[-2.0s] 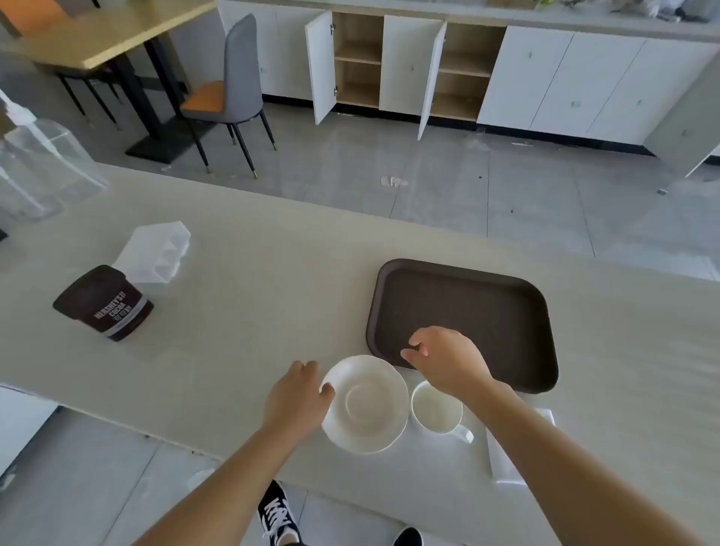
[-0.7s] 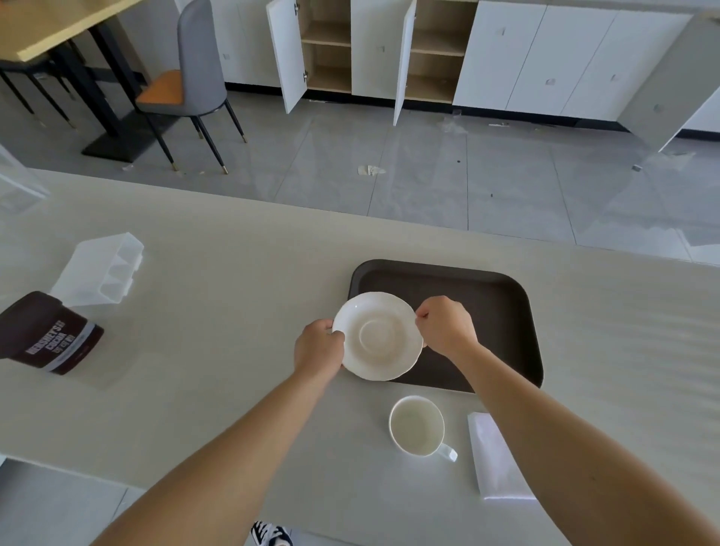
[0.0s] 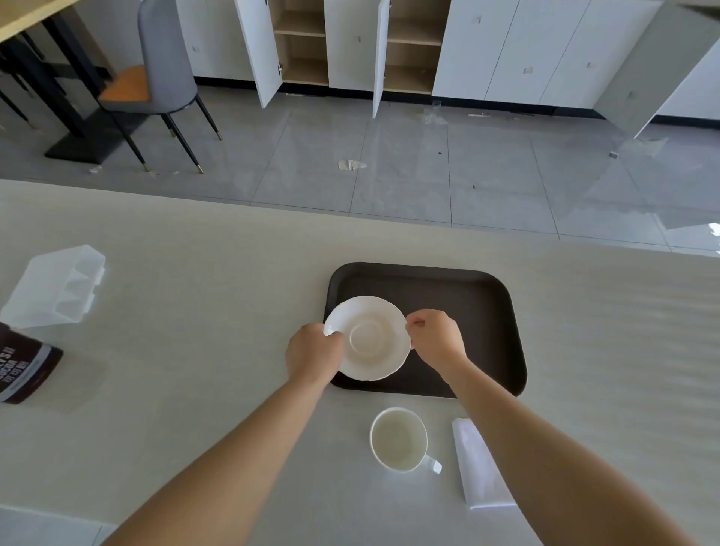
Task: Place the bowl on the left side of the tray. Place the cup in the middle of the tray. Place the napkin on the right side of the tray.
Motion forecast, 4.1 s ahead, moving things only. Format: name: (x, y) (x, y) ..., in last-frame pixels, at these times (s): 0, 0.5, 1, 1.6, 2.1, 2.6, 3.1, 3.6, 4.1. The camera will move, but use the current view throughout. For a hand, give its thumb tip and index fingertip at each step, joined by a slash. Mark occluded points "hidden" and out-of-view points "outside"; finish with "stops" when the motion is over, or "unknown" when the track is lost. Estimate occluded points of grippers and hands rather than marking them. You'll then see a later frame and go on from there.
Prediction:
white cup with handle: (398, 439) (398, 439) (398, 439) (397, 435) (435, 362) (441, 332) stops
left hand: (328, 345)/(326, 348) (313, 364)/(314, 348) (313, 386)/(299, 356) stops
right hand: (420, 331)/(410, 336) (426, 347)/(420, 340) (420, 481)/(421, 435) (424, 444)/(419, 441) (465, 372)/(461, 367) (470, 342)/(467, 341) (474, 355)/(484, 335) (507, 413)/(523, 398) (496, 444)/(524, 431)

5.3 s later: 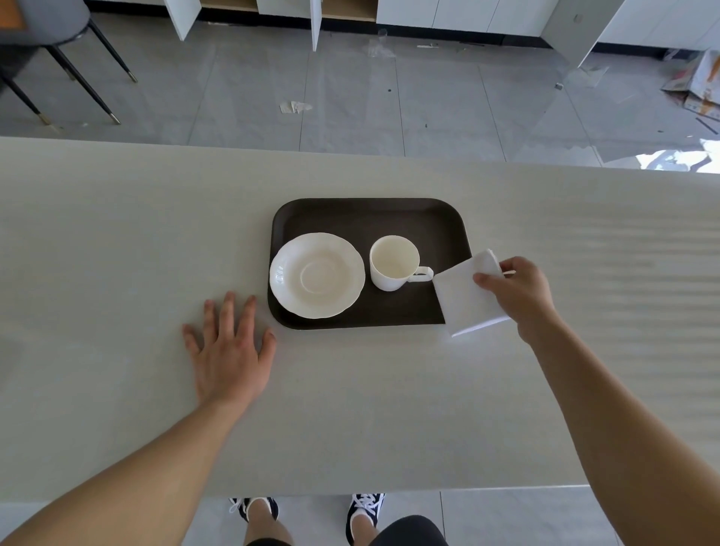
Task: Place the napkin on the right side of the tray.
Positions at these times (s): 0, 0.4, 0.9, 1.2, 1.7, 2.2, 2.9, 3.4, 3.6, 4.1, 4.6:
shallow white bowl: (317, 276) (317, 276) (317, 276) (317, 276) (317, 276) (314, 270) (309, 245) (310, 238) (309, 234) stops
folded white napkin: (472, 293) (462, 291) (458, 290) (452, 287) stops
right hand: (477, 275)/(491, 272) (460, 273)/(474, 248) (461, 269)/(464, 254) (426, 266)/(426, 258) (362, 304)/(354, 312) (349, 301)/(344, 296) (329, 281)/(337, 273) (328, 273)/(337, 264) (327, 270)/(335, 261) (325, 267)/(335, 260) (324, 271)/(329, 267)

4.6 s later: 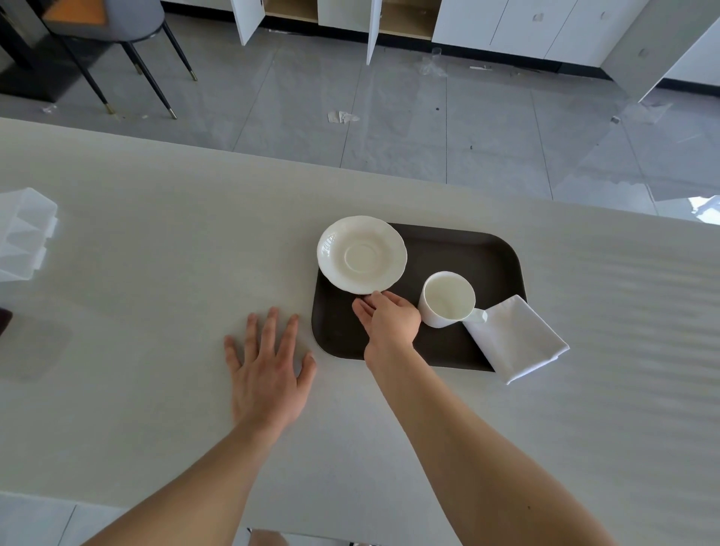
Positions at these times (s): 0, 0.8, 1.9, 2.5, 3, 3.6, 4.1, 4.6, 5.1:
white cup with handle: (447, 299) (446, 299) (439, 256) stops
folded white napkin: (515, 338) (515, 338) (515, 338) (515, 338) (515, 338) (515, 338) (515, 338) (517, 340) (512, 318)
right hand: (373, 299)/(378, 294) (484, 314)/(480, 312) (442, 279)/(443, 292) (438, 275)/(440, 288) (437, 274)/(439, 287) (432, 276)/(437, 291) (467, 294)/(464, 299) (533, 320)/(551, 316) (538, 315)/(533, 311)

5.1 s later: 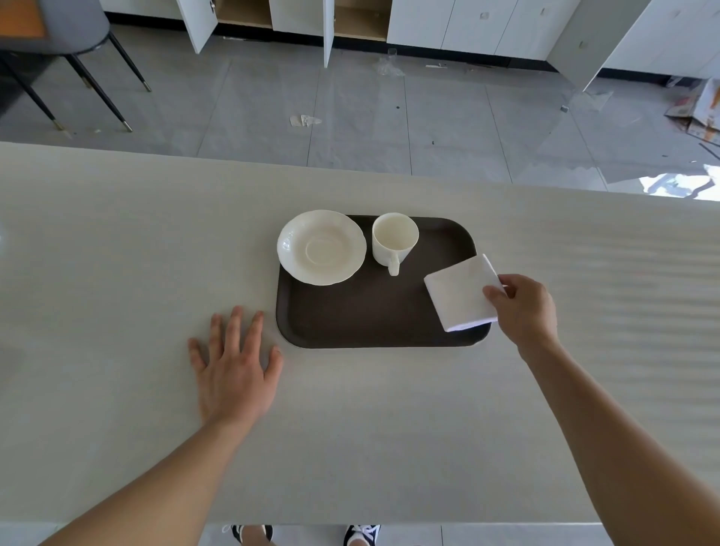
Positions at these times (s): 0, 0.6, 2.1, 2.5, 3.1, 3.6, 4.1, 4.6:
folded white napkin: (465, 293) (450, 282) (438, 253) (436, 253) (436, 253) (437, 251) stops
left hand: (271, 349)/(253, 318) (272, 349)/(254, 318) (270, 351)/(253, 318) (271, 351)/(254, 318) (271, 350)/(254, 319) (272, 350)/(254, 319) (416, 337)/(421, 314) (442, 312)/(429, 279)
right hand: (491, 290)/(488, 287) (470, 293)/(480, 274) (444, 283)/(447, 252) (428, 271)/(449, 233) (436, 280)/(452, 247) (440, 275)/(455, 245) (465, 279)/(465, 264) (470, 280)/(471, 276)

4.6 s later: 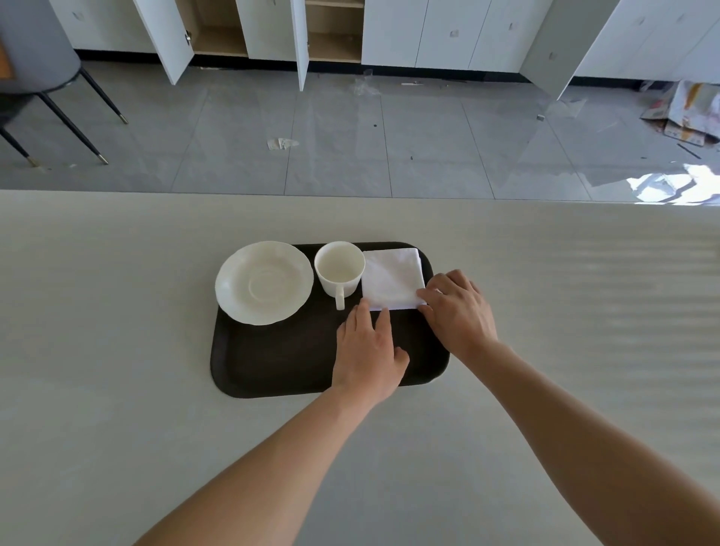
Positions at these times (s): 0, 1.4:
left hand: (395, 346)/(383, 309) (374, 354)/(365, 314)
right hand: (427, 308)/(429, 303) (403, 304)/(415, 272)

